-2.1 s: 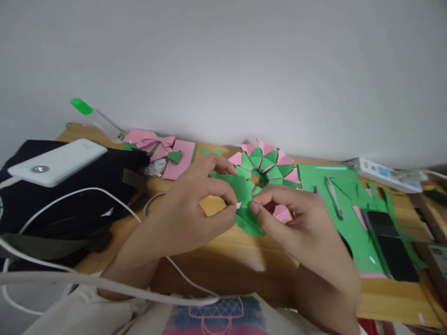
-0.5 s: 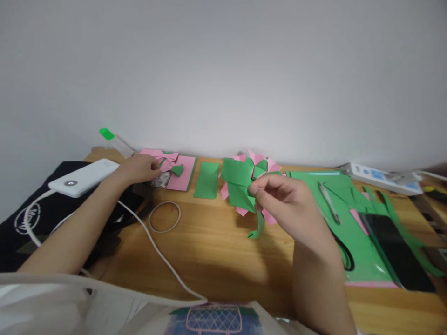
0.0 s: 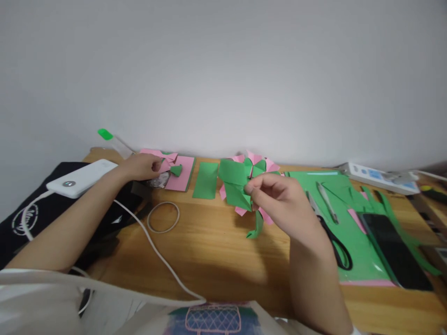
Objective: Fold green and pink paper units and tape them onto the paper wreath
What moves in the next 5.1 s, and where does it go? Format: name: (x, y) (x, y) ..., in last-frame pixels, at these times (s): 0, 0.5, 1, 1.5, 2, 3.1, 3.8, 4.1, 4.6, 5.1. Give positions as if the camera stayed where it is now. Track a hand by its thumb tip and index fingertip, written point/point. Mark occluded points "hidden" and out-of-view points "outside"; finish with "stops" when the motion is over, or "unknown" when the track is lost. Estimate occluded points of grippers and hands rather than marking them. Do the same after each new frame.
folded green paper unit: (235, 183) (234, 184) (227, 192) (229, 190) (229, 189) (195, 226) (206, 215) stops
left hand: (157, 175)/(153, 175) (162, 168)/(155, 176) (165, 174)/(165, 172) (168, 186)/(165, 186) (160, 176)/(155, 178) (194, 219)/(197, 210) (203, 212)/(207, 201) (204, 216)/(210, 210) (208, 219)/(207, 218) (206, 217)/(206, 220)
right hand: (247, 189)/(248, 200) (247, 189)/(247, 199) (241, 195)/(240, 203) (242, 195)/(242, 204) (243, 193)/(243, 203) (204, 229)/(206, 238) (208, 222)/(213, 208) (210, 219)/(215, 208) (213, 217)/(217, 209) (214, 216)/(215, 216)

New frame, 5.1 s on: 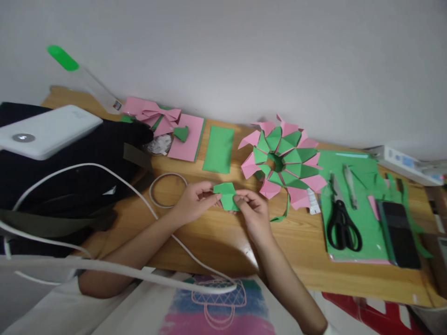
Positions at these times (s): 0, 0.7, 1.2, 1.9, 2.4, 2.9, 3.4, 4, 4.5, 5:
folded green paper unit: (226, 196) (228, 203) (226, 205) (224, 209) (226, 200) (226, 195) (223, 200) (253, 225) (272, 229) (268, 230)
left hand: (224, 196)/(222, 199) (220, 199)/(228, 199) (221, 201)/(227, 197) (224, 202)/(221, 206) (224, 195)/(220, 199) (225, 198)/(223, 200) (226, 196)/(219, 207) (253, 218)/(249, 218) (274, 221)/(263, 215) (277, 223)/(263, 219)
right hand: (234, 196)/(233, 195) (237, 197)/(233, 195) (234, 196)/(231, 196) (229, 199)/(231, 204) (232, 197)/(230, 200) (228, 200)/(229, 202) (224, 203)/(228, 214) (266, 219)/(262, 227) (285, 228)/(280, 234) (282, 225)/(277, 219)

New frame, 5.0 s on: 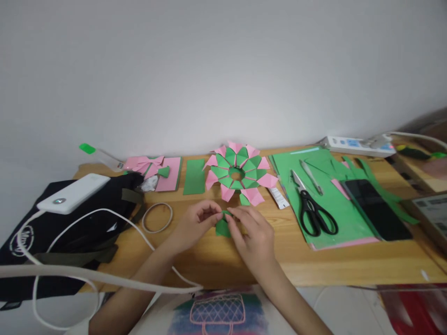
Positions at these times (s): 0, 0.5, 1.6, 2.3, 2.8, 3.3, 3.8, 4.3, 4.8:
folded green paper unit: (223, 224) (219, 239) (236, 219) (212, 230) stops
pink and green paper wreath: (237, 174) (237, 174) (237, 174) (240, 172) (241, 174) (246, 186) (251, 200) (251, 203) (253, 206)
left hand: (225, 215)/(220, 217) (222, 226)/(221, 230) (246, 221)/(242, 229) (232, 203)/(232, 195) (235, 186)/(241, 187) (238, 197)/(242, 197) (250, 207)/(252, 203) (256, 219)/(257, 213) (257, 219)/(261, 215)
right hand: (230, 216)/(225, 213) (247, 219)/(245, 225) (252, 203)/(253, 200) (260, 193)/(247, 185) (259, 191)/(248, 186) (267, 207)/(254, 198) (276, 218)/(262, 208) (277, 224)/(269, 221) (279, 230)/(268, 227)

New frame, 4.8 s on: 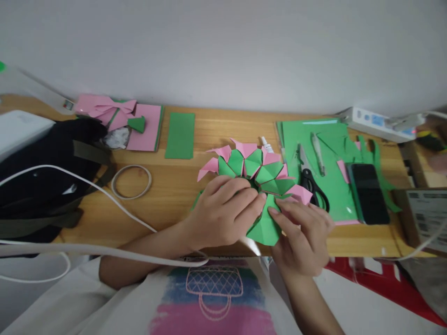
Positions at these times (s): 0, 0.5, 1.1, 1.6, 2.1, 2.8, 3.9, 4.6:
pink and green paper wreath: (252, 183) (254, 185) (247, 158) (235, 148) stops
thin tape roll: (131, 181) (131, 181) (131, 181) (128, 181) (127, 256) (162, 225) (155, 215) (115, 215)
left hand: (258, 203)/(264, 199) (259, 209)/(257, 212) (250, 183)/(242, 190) (143, 186)/(144, 190) (110, 278)/(113, 257) (155, 236)/(161, 215) (153, 220)/(164, 219) (117, 223)/(121, 203)
right hand: (280, 216)/(268, 213) (284, 224)/(270, 219) (265, 189)/(261, 184) (234, 222)/(238, 199) (162, 237)/(127, 246) (180, 230)/(159, 221) (163, 218)/(144, 213) (131, 217)/(112, 220)

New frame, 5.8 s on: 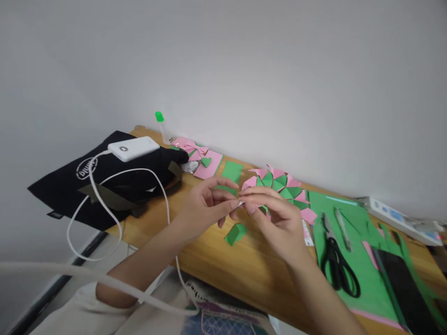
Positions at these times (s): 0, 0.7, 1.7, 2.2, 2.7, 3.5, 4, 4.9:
thin tape roll: (236, 198) (232, 199) (225, 210) (191, 196) stops
short piece of white tape: (241, 204) (237, 203) (236, 211) hidden hidden hidden hidden hidden
black smartphone: (404, 288) (404, 288) (404, 288) (396, 276) (401, 285) (408, 298) (408, 298) (404, 289)
left hand: (245, 202)/(237, 190) (243, 203)/(235, 191) (229, 217)/(225, 207) (204, 197)/(204, 193) stops
right hand: (247, 204)/(238, 203) (245, 211)/(235, 201) (324, 279)/(331, 267) (379, 279)/(430, 283) (383, 284)/(442, 293) (419, 314)/outside outside (403, 304)/(433, 293)

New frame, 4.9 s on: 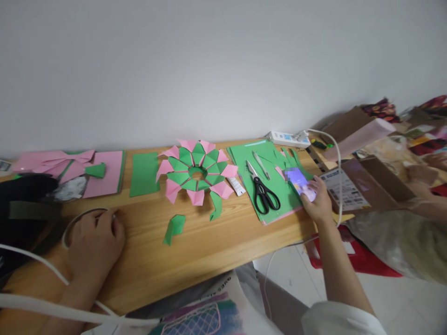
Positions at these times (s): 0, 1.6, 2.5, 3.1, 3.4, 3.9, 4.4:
short piece of white tape: hidden (174, 234) hidden hidden hidden hidden (202, 216)
left hand: (116, 216)/(116, 213) (169, 234)/(175, 233) (191, 271)/(200, 275) (189, 277)/(190, 293) (192, 281)/(197, 291) (205, 271)/(209, 281) (195, 216)/(189, 213)
right hand: (301, 194)/(311, 177) (192, 261)/(169, 236) (213, 292)/(193, 272) (204, 280)/(193, 280) (215, 284)/(202, 287) (220, 272)/(213, 273) (214, 226)/(214, 223)

